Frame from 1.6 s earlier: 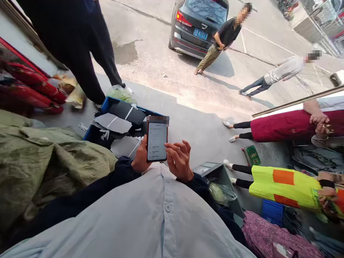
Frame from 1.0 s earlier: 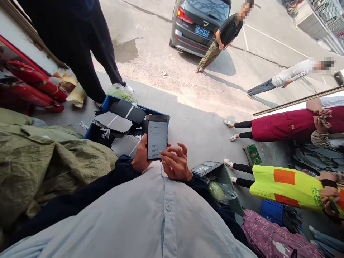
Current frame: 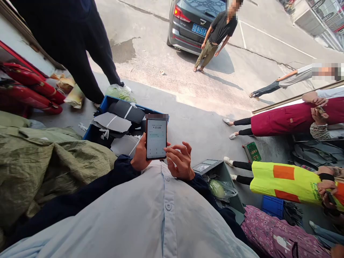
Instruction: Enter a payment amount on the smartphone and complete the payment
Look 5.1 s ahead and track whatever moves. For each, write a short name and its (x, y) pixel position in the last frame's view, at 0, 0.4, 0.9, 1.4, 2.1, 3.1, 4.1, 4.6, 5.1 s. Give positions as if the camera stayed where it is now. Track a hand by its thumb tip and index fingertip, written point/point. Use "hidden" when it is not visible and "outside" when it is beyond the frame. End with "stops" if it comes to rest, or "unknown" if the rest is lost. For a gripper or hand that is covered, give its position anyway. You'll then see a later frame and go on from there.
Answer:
smartphone in a reddish case: (156, 137) (156, 137) (157, 137) (156, 135) (155, 135) (153, 135) (151, 138) (155, 140) (168, 136)
left hand: (145, 132)/(164, 134) (145, 133)/(162, 133) (146, 133)/(161, 130) (144, 131)/(165, 132) (144, 131)/(163, 131) (143, 130)/(162, 133) (147, 134)/(157, 137) (155, 147)/(160, 141) (163, 132)/(172, 133)
right hand: (169, 157)/(166, 156) (166, 159)/(164, 156) (160, 154)/(158, 151) (160, 161)/(159, 160) (161, 159)/(160, 158) (166, 157)/(164, 156) (170, 160)/(169, 162) (174, 173)/(175, 177) (194, 149)/(192, 153)

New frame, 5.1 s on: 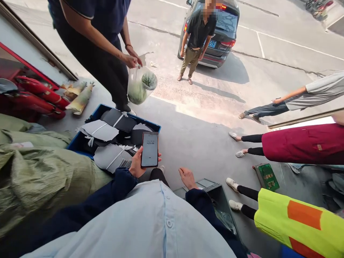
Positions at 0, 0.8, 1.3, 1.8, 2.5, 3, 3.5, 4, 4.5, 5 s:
smartphone in a reddish case: (150, 150) (182, 141) (193, 131) (197, 135) (219, 154) (229, 168) (243, 163) (250, 161) (266, 165) (254, 147)
left hand: (144, 146)/(156, 147) (174, 136)/(187, 141) (187, 122)/(199, 133) (191, 126)/(201, 137) (220, 143)/(221, 158) (229, 158)/(232, 174) (245, 153)/(244, 166) (253, 154)/(251, 165) (269, 158)/(267, 167) (256, 143)/(254, 149)
right hand: (180, 168)/(179, 171) (189, 170)/(187, 167) (196, 153)/(195, 148) (204, 148)/(203, 144) (234, 170)/(239, 164) (249, 186)/(252, 180) (265, 176)/(269, 172) (273, 173)/(274, 169) (289, 172)/(289, 169) (251, 174)/(249, 172)

